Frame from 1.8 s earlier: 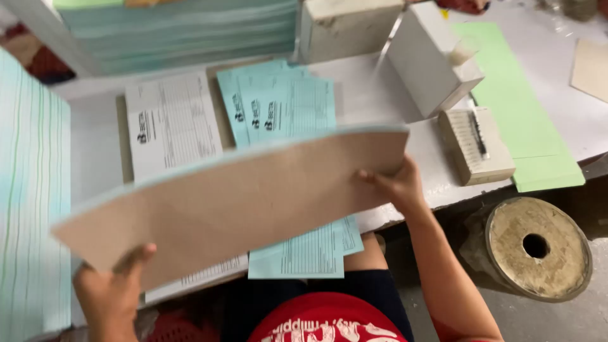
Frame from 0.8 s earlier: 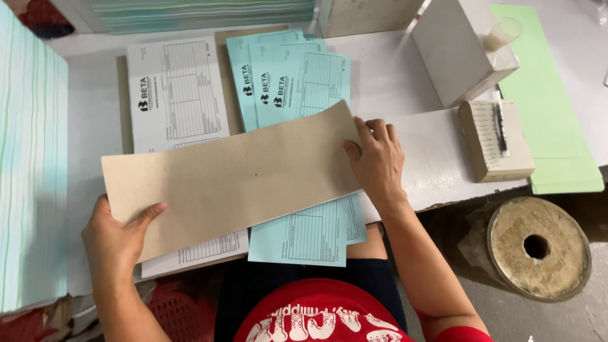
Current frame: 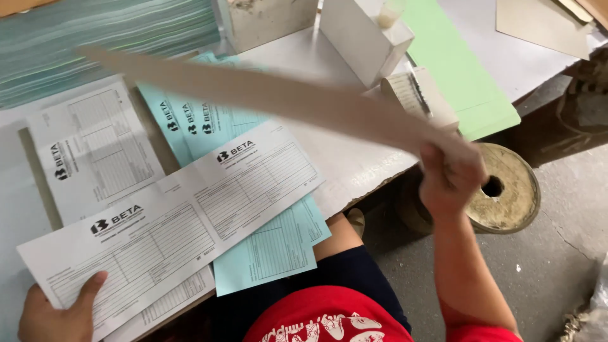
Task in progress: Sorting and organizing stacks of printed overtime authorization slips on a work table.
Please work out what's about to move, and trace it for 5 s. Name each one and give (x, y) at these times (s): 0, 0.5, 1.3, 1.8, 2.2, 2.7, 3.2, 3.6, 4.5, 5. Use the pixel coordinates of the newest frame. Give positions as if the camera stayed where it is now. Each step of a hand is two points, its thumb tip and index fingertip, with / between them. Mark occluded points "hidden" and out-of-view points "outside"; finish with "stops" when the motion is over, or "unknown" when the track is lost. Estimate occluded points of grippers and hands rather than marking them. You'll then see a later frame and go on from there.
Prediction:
long brown cardboard sheet: (285, 100) (352, 128) (355, 98) stops
collated set of white and blue slips: (185, 223) (187, 203) (198, 204) (191, 205) (195, 202) (205, 202) stops
left hand: (98, 280)/(76, 278) (142, 221)/(121, 213) (225, 208)/(199, 174) (296, 171)/(294, 159) (292, 163)/(295, 169) (295, 164)/(297, 169) (295, 165)/(297, 170) (294, 165)/(297, 170) (294, 170)/(300, 171) (291, 169)/(298, 167)
right hand: (422, 141)/(425, 130) (409, 202)/(394, 185) (287, 155)/(289, 120) (286, 86)/(286, 74) (263, 76)/(265, 83) (270, 78)/(271, 85) (266, 76)/(267, 83) (264, 77)/(266, 83) stops

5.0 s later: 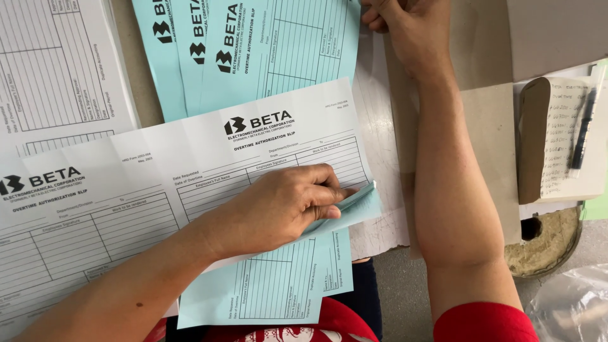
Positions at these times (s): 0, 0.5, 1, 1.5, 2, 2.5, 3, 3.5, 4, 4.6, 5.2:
collated set of white and blue slips: (169, 204) (170, 204) (168, 204) (167, 204) (169, 203) (168, 203) (168, 204) (195, 181) (181, 165) (163, 169) (163, 169)
long green cover sheet: (597, 207) (597, 207) (597, 207) (597, 207) (597, 207) (597, 207) (597, 207) (597, 207) (597, 207) outside hidden
left hand: (341, 216)/(350, 208) (343, 223)/(352, 205) (344, 226)/(351, 205) (344, 229)/(355, 205) (344, 230)/(359, 203) (344, 238)/(357, 206) (344, 245)/(358, 209) (346, 246)/(360, 217) (352, 259)/(365, 239) outside/(242, 334) outside
right hand: outside outside outside outside/(371, 6) (384, 2)/(373, 5) (385, 1)/(373, 6) (386, 2)/(375, 7) outside outside outside unknown

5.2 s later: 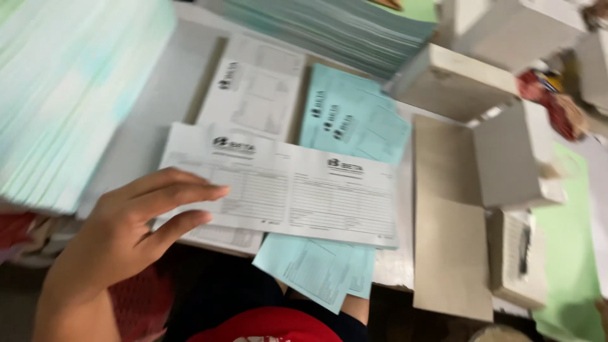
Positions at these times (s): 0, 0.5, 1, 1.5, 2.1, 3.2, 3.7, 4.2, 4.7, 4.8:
collated set of white and blue slips: (283, 188) (283, 188) (283, 188) (283, 188) (283, 188) (283, 188) (283, 188) (245, 195) (250, 197) (215, 212)
long green cover sheet: hidden hidden hidden (243, 155) (311, 210) (312, 205) (303, 200) (291, 175) (280, 171) (253, 184)
left hand: (204, 222)/(218, 190) (132, 226)/(140, 199) (139, 214)/(138, 184) (71, 204)/(58, 169) (263, 183)/(275, 152) (246, 169)/(273, 144) (205, 175)/(200, 143) (131, 151)/(127, 133) (159, 161)/(149, 135) (153, 161)/(154, 140)

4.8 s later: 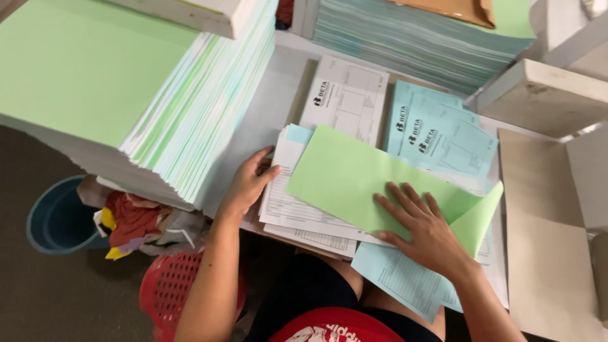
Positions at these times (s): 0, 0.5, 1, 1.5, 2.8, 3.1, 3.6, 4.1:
collated set of white and blue slips: (309, 217) (334, 237) (377, 160) (399, 158) (383, 170) (388, 160) (416, 162) (369, 141)
long green cover sheet: (389, 190) (377, 198) (385, 193) (401, 184) (386, 190) (393, 189) (423, 198) (375, 183)
left hand: (279, 166)/(273, 148) (296, 162)/(291, 148) (273, 167)/(274, 157) (278, 178)/(267, 161) (287, 187)/(279, 166) (293, 185)/(287, 169) (294, 186)/(289, 168) (299, 168)/(283, 163)
right hand: (379, 234)/(378, 191) (425, 208)/(454, 180) (494, 215)/(508, 206) (490, 239)/(501, 231) (468, 251)/(483, 240) (474, 248)/(489, 238) (480, 234)/(497, 220) (450, 204)/(491, 177)

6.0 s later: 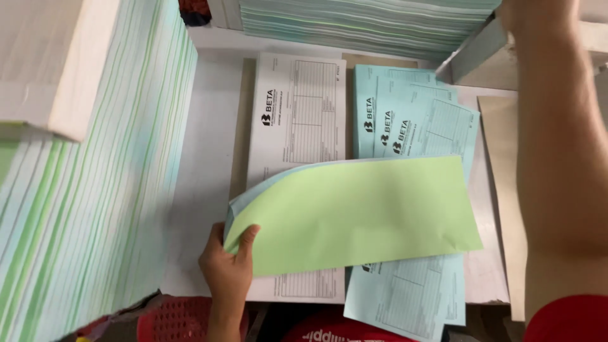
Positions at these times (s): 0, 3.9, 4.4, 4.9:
long green cover sheet: (356, 214) outside outside outside
right hand: outside (476, 44)/(486, 30) unknown

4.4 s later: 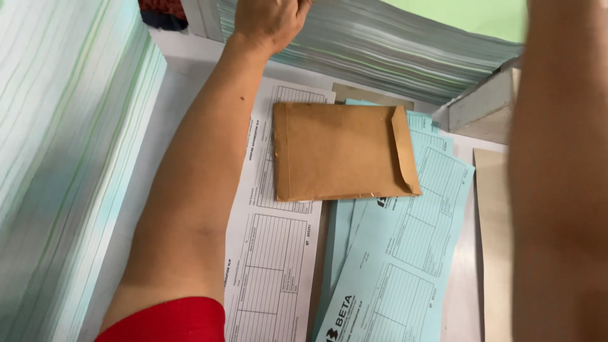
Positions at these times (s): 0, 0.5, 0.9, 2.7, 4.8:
brown envelope: (344, 152) (344, 152) (341, 149) (450, 36) (450, 36)
stack of blue slips: (394, 237) (394, 237) (394, 237) (394, 237) (365, 239)

